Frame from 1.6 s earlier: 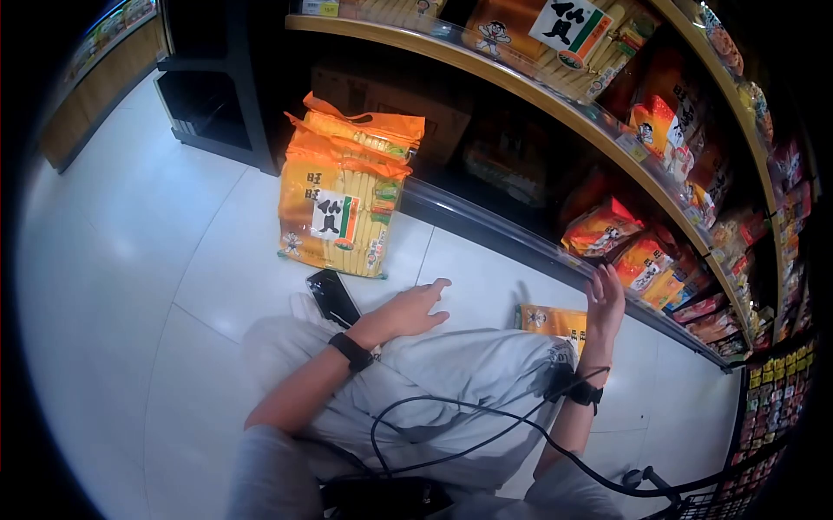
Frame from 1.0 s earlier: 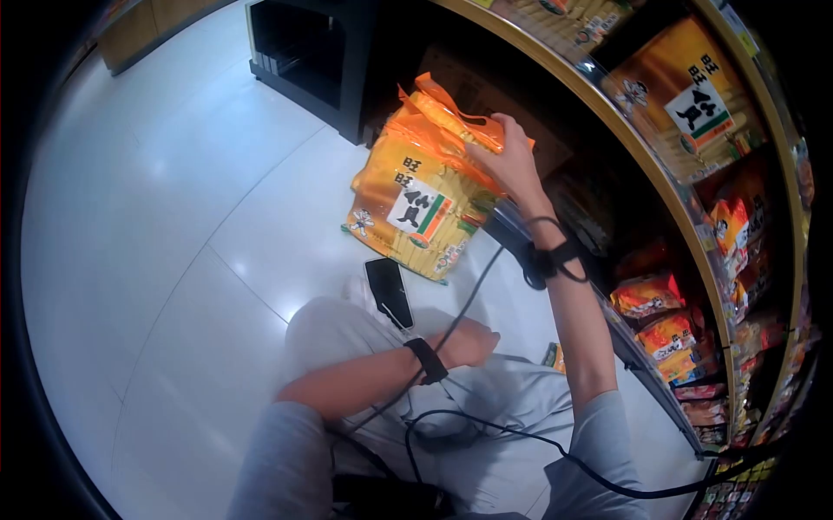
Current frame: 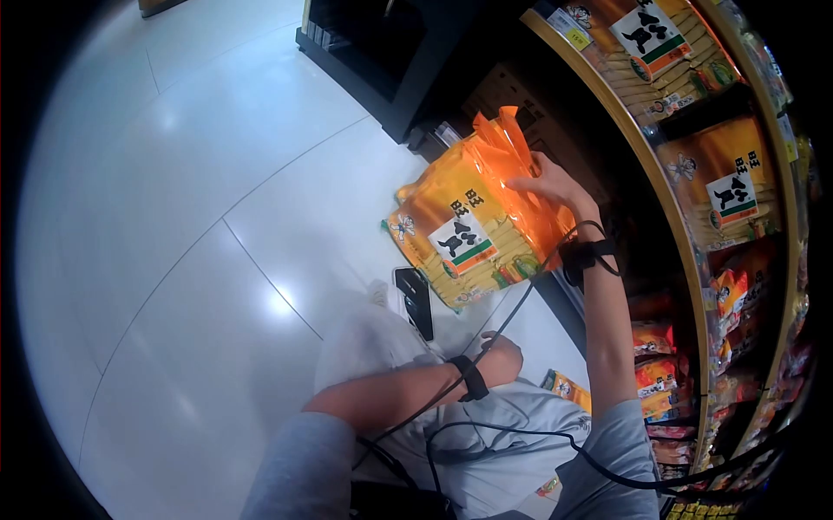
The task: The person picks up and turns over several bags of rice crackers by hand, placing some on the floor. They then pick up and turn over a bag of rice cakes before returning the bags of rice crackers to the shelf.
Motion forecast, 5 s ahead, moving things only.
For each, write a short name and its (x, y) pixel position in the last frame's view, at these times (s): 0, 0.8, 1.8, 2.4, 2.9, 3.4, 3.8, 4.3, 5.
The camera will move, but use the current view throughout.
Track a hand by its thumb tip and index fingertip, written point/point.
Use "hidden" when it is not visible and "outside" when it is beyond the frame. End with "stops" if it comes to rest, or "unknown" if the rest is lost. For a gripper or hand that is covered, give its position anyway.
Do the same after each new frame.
bunch of orange rice cracker bags: (479, 214) (511, 272) (518, 286) (515, 286) (515, 282) (515, 276) (521, 276) (511, 246) (503, 246)
left hand: (498, 366)/(497, 359) (494, 376)/(495, 369) (538, 372)/(533, 373) (538, 369)/(533, 369) (538, 369)/(535, 368) (557, 309)/(543, 297) (544, 295)/(502, 253) (537, 259)/(482, 234) (464, 249)/(457, 257)
right hand: (512, 182)/(528, 154) (564, 274)/(566, 253) (569, 286)/(570, 274) (568, 283)/(568, 273) (567, 283)/(569, 270) (567, 281)/(571, 271) (568, 275)/(570, 266) (556, 247)/(567, 228) (536, 245)/(546, 221)

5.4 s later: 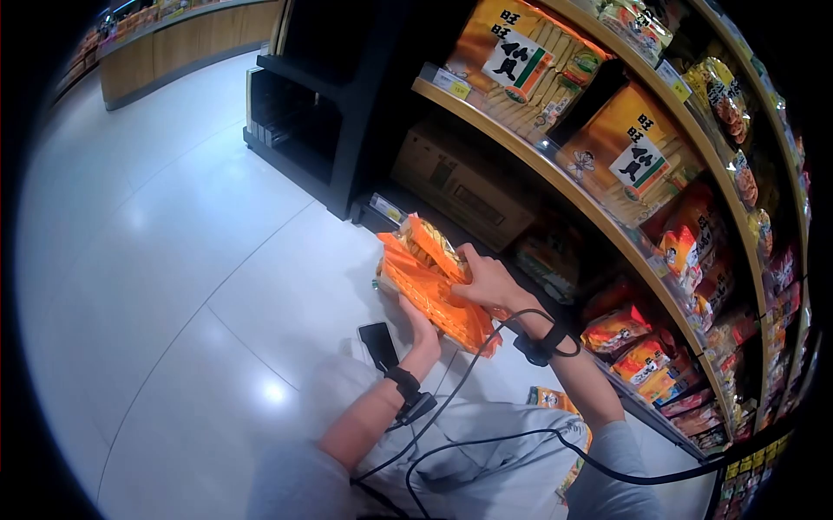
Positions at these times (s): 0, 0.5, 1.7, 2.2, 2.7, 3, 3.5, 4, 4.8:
bunch of orange rice cracker bags: (429, 282) (420, 255) (438, 247) (436, 247) (434, 249) (433, 253) (443, 257) stops
left hand: (395, 289)/(419, 277) (402, 275)/(400, 275) (460, 293)/(440, 272) (465, 305)/(444, 282) (460, 301)/(447, 293) (463, 299)/(451, 293) (472, 304)/(470, 302) (471, 301)/(474, 305) (490, 316)/(491, 321)
right hand: (453, 286)/(461, 254) (422, 245)/(433, 224) (512, 296)/(515, 277) (465, 293)/(478, 277) (448, 295)/(449, 287) (448, 294)/(445, 292) (503, 292)/(499, 290) (578, 261)/(573, 264) (521, 265)/(528, 256)

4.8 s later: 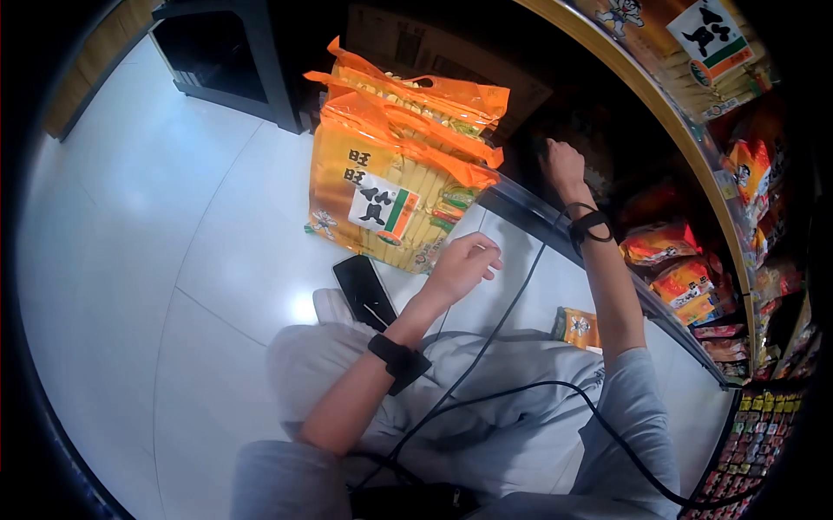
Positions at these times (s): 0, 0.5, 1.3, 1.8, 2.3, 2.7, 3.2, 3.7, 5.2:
orange rice cracker bag: (577, 153) (574, 156) (555, 255) (562, 254) (544, 226) (545, 225) (548, 234) (534, 210) (521, 204)
left hand: (493, 245)/(496, 250) (498, 253)/(498, 256) (516, 270)/(517, 268) (519, 285)/(519, 252) (480, 256)/(469, 221) (479, 253)/(468, 220) (486, 255)/(471, 222) (483, 252)/(462, 213) (468, 231)/(447, 197)
right hand: (540, 154)/(549, 142) (551, 138)/(551, 143) (526, 332)/(520, 321) (610, 255)/(624, 244) (599, 265)/(592, 243) (614, 265)/(596, 239) (611, 269)/(597, 241) (600, 260)/(600, 232) (548, 290)/(537, 280)

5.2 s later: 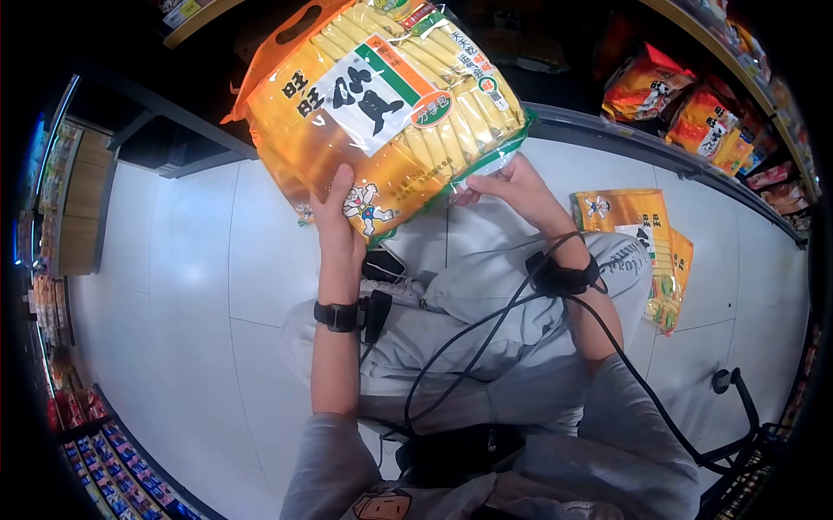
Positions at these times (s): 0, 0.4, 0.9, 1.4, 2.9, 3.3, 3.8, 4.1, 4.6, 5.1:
orange rice cracker bag: (380, 114) (383, 114) (423, 113) (415, 150) (375, 91) (439, 130) (451, 153) (454, 159) stops
left hand: (344, 163)/(334, 145) (342, 163)/(336, 147) (337, 183)/(383, 154) (451, 233)/(469, 225) (387, 188)/(369, 156) (424, 200)/(399, 167) (402, 176)/(397, 169) (400, 176)/(396, 169) (401, 174)/(400, 168) (402, 173)/(404, 169)
right hand: (470, 176)/(459, 171) (473, 179)/(460, 175) (481, 178)/(478, 129) (504, 213)/(472, 125) (651, 127)/(586, 87) (573, 113)/(570, 98) (533, 123)/(528, 117) (535, 129)/(528, 117) (559, 118)/(528, 119) (560, 118)/(526, 123)

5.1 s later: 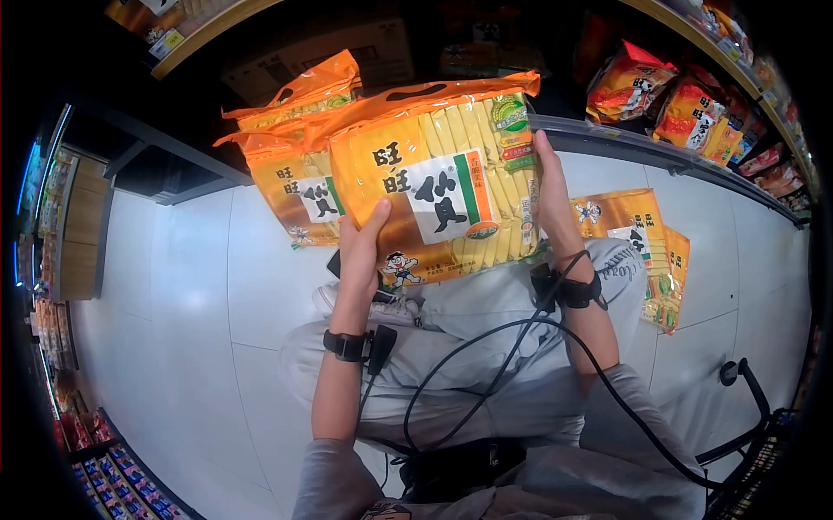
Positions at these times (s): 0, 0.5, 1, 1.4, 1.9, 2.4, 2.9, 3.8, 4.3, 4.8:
orange rice cracker bag: (435, 182) (451, 170) (486, 140) (440, 152) (410, 167) (418, 147) (420, 142) (393, 167) hidden hidden
orange rice cracker bag: (487, 49) (487, 49) (487, 49) (487, 49) (487, 49) (487, 49) (484, 62) (461, 80) (456, 161) (407, 151)
left hand: (385, 196)/(388, 191) (396, 202)/(379, 182) (408, 211)/(383, 186) (409, 217)/(386, 189) (418, 221)/(400, 194) (433, 218)/(419, 194) (429, 213)/(417, 195) (401, 199)/(429, 193) (408, 240)/(397, 189) (347, 206)/(337, 186)
right hand: (539, 128)/(506, 135) (517, 139)/(517, 133) (544, 128)/(543, 124) (494, 132)/(514, 113) (482, 72)/(495, 49) (484, 75)/(485, 59) (478, 61)/(472, 39) (546, 113)/(541, 109) (548, 139)/(575, 90) (491, 165)/(485, 142)

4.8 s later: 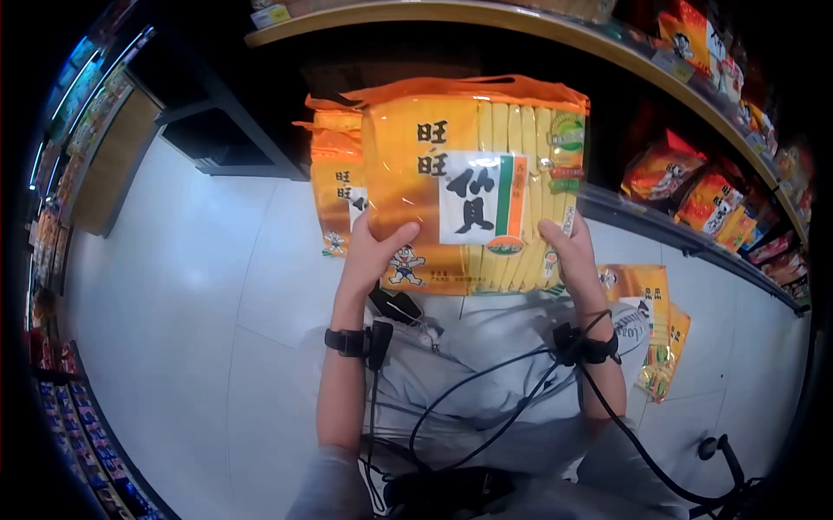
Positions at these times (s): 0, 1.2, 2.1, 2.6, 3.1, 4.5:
orange rice cracker bag: (474, 188) (448, 171) (473, 196) (478, 188) (490, 199) (489, 197)
left hand: (416, 222)/(406, 202) (379, 202)/(381, 191) (383, 204)/(399, 196) (384, 205)/(401, 195) (391, 208)/(409, 198) (449, 226)/(452, 208)
right hand: (544, 217)/(540, 197) (525, 240)/(519, 223) (520, 267)/(503, 272) (529, 267)/(515, 265) (527, 254)/(519, 250) (555, 258)/(537, 280)

